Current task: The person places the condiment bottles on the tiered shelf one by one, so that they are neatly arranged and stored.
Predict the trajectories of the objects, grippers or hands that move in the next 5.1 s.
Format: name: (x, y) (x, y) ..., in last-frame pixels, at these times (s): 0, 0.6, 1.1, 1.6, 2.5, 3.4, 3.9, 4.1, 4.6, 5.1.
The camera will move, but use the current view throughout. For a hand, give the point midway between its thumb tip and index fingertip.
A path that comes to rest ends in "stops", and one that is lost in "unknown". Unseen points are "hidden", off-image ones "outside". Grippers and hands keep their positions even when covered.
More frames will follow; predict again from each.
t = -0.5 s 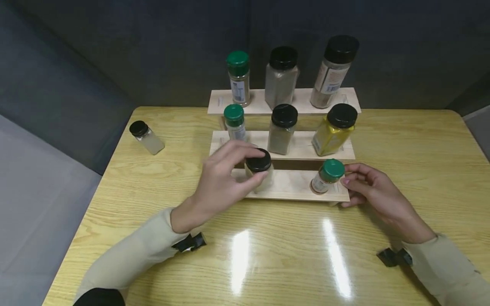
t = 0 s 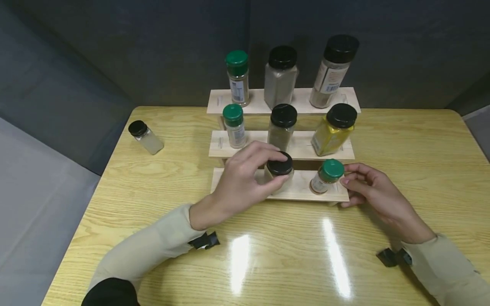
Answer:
small black-lidded jar of pale powder: (146, 138) (146, 138) (146, 138) (146, 138) (146, 138) (146, 137) (148, 140) (149, 143) (164, 151) (195, 165)
left hand: (291, 169) (293, 170) (289, 168) (204, 135) (143, 119) (151, 129) (154, 131) (155, 133) (171, 143) (203, 156)

